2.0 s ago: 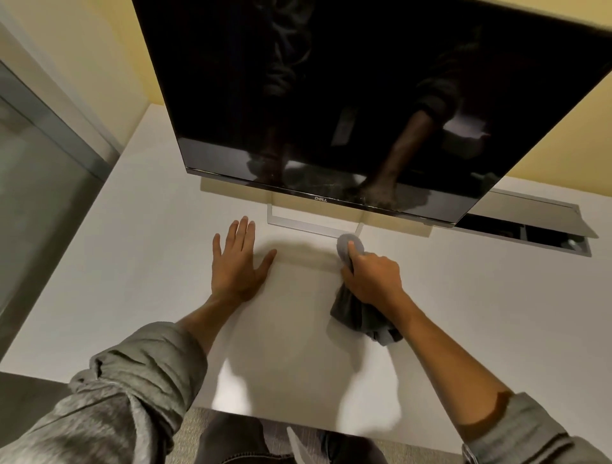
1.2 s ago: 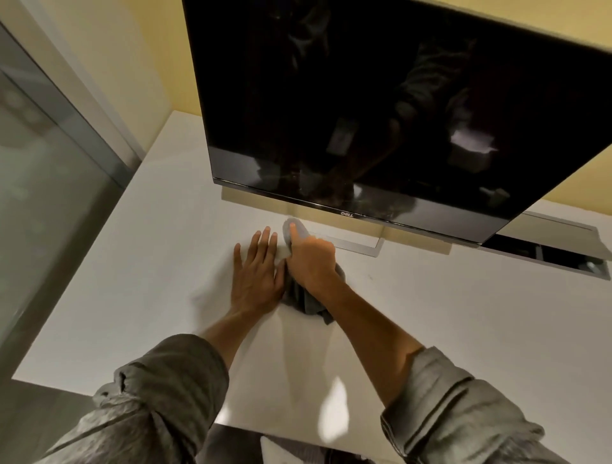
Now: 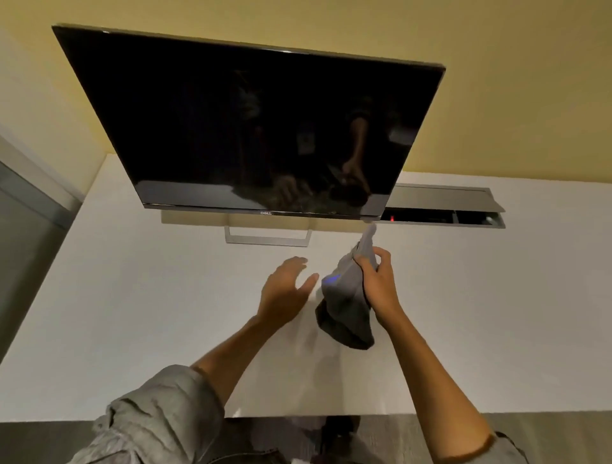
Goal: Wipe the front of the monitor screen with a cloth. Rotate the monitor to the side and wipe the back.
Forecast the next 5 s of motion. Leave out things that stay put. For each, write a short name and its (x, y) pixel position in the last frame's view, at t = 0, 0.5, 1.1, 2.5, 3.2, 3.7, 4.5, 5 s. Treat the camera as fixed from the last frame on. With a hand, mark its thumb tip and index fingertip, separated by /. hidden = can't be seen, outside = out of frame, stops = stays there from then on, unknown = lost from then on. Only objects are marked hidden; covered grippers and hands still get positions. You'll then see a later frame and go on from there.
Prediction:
black Dell monitor: (258, 132) (258, 132) (258, 132) (258, 132) (249, 124) (263, 136) (286, 160) (240, 207)
gray and blue cloth: (346, 297) (399, 279) (417, 267) (437, 307) stops
left hand: (317, 277)/(309, 267) (401, 276)/(389, 281) (426, 278)/(424, 276) (391, 106)/(416, 33) (360, 125)/(386, 45) (353, 129)/(388, 48) (315, 181)/(363, 93) (240, 239)/(295, 152)
right hand: (360, 253)/(361, 252) (437, 255)/(423, 250) (443, 263)/(425, 259) (409, 144)/(449, 109) (371, 140)/(426, 112) (363, 154)/(427, 127) (314, 253)/(401, 207) (196, 368)/(324, 287)

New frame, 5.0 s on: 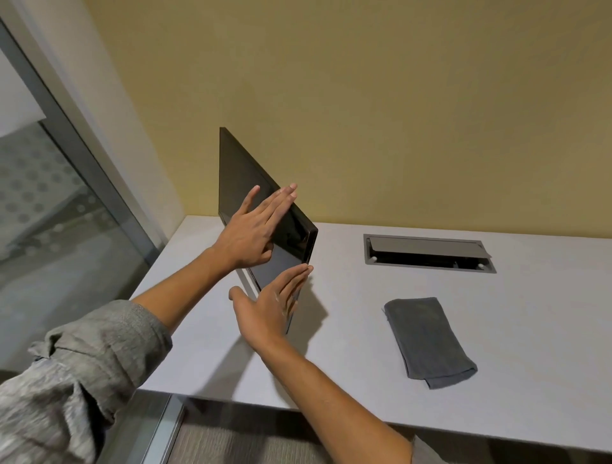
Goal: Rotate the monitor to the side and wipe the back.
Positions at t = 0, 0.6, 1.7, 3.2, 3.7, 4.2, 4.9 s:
black Dell monitor: (260, 215) (259, 218) (249, 216) (222, 220) stops
gray and blue cloth: (428, 340) (428, 340) (428, 340) (427, 339) (424, 329) (403, 278) (323, 261)
left hand: (261, 242)/(291, 192) (298, 273)/(281, 224) (235, 303)/(227, 266) (359, 379)/(350, 343) (382, 367)/(366, 348) (417, 280)/(399, 262) (317, 249)/(312, 231)
right hand: (230, 289)/(303, 263) (327, 251)/(336, 226) (274, 233)/(234, 206) (400, 333)/(413, 306) (432, 336)/(421, 319) (411, 269)/(398, 268) (317, 245)/(306, 249)

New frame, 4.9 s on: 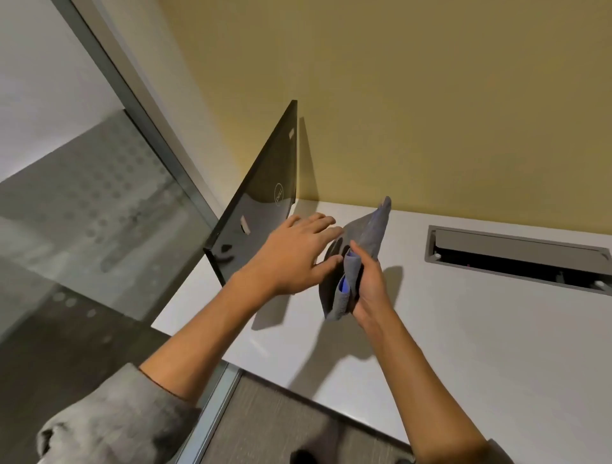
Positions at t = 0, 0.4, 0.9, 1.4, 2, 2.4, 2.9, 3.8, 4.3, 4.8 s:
gray and blue cloth: (354, 258) (238, 232) (241, 259) (260, 174) (286, 230) (285, 135) (295, 169) (301, 185) (299, 148) (299, 187)
left hand: (333, 249)/(336, 226) (236, 198)/(251, 183) (242, 198)/(257, 178) (263, 173)/(268, 154) (271, 166)/(273, 145) (272, 159)/(273, 136) (279, 146)/(280, 123) (285, 143)/(287, 115) (293, 146)/(296, 119) (291, 144)/(296, 118)
right hand: (343, 242)/(334, 244) (252, 220)/(260, 224) (255, 254)/(255, 256) (274, 170)/(266, 174) (291, 219)/(290, 228) (279, 144)/(286, 156) (302, 170)/(302, 180) (304, 179)/(292, 194) (296, 147)/(289, 157) (303, 181)/(293, 190)

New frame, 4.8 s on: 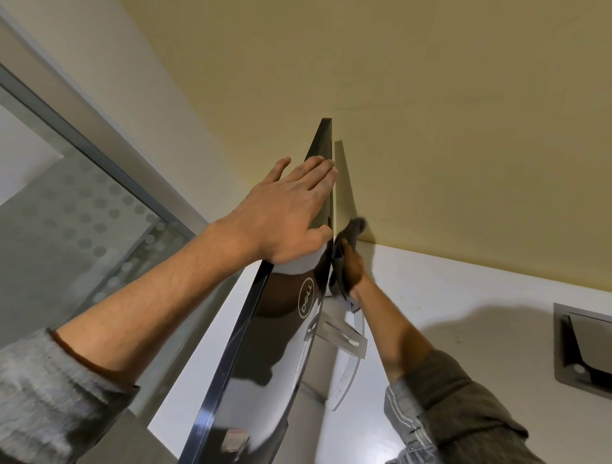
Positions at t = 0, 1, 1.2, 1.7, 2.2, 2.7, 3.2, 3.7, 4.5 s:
gray and blue cloth: (341, 263) (337, 278) (347, 259) (328, 341) (306, 305) (301, 418) outside outside outside
left hand: (329, 221)/(337, 160) (318, 262)/(326, 198) (314, 275)/(324, 208) (296, 335)/(309, 256) (267, 411)/(287, 299) (241, 436)/(282, 315) outside/(322, 409) outside/(345, 410) (299, 390)/(333, 327)
right hand: (344, 230)/(329, 240) (337, 245)/(320, 263) (351, 239)/(340, 245) (331, 300)/(329, 309) (277, 334)/(302, 303) (315, 403)/(308, 385) (246, 463)/(267, 415) (292, 438)/(283, 432) (301, 448)/(294, 440)

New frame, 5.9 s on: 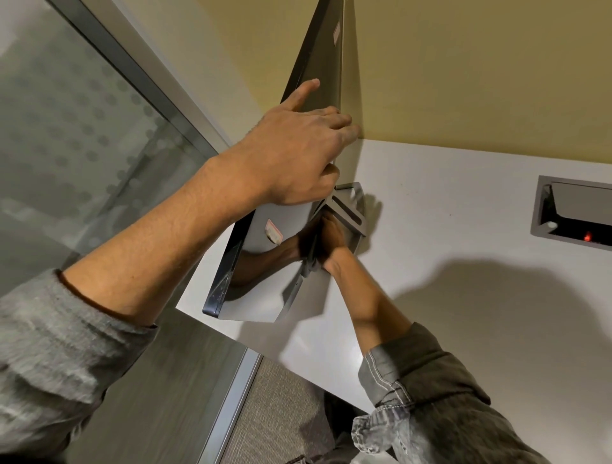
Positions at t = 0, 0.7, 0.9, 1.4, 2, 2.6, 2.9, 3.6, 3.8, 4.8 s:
gray and blue cloth: (314, 247) (318, 266) (317, 253) (314, 253) (322, 313) (368, 210) (364, 214) (354, 175) (348, 167) (356, 163)
left hand: (330, 162)/(349, 124) (328, 164)/(355, 122) (327, 164)/(354, 123) (326, 163)/(354, 125) (330, 160)/(356, 119) (342, 123)/(366, 82) (343, 109)/(366, 72) (344, 106)/(362, 74) (343, 105)/(362, 73) (344, 106)/(368, 71)
right hand: (320, 217)/(305, 222) (320, 235)/(312, 235) (323, 227)/(315, 226) (313, 221)/(309, 216) (316, 270)/(306, 268) (362, 188)/(363, 181) (343, 199)/(342, 203) (335, 148)/(335, 158) (333, 142)/(331, 157) (346, 137)/(343, 128)

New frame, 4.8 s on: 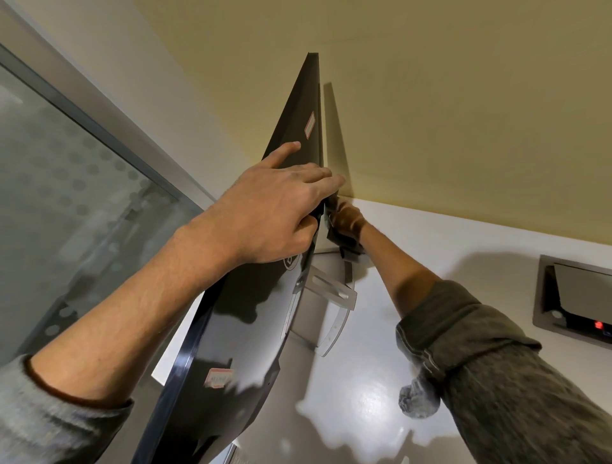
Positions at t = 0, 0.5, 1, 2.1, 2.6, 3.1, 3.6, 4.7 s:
gray and blue cloth: (342, 234) (357, 234) (371, 287) (340, 293) (342, 294) (353, 308) (347, 298) (379, 326)
left hand: (310, 218)/(340, 176) (323, 222)/(345, 179) (344, 366)/(362, 297) (406, 367)/(393, 346) (396, 373)/(390, 356) (399, 375)/(397, 357) (397, 366)/(381, 336) (398, 363)/(387, 338)
right hand: (331, 209)/(329, 197) (355, 210)/(362, 195) (370, 287)/(356, 269) (352, 313)/(328, 283) (351, 311)/(335, 271) (352, 305)/(341, 278) (344, 301)/(336, 270) (359, 318)/(350, 298)

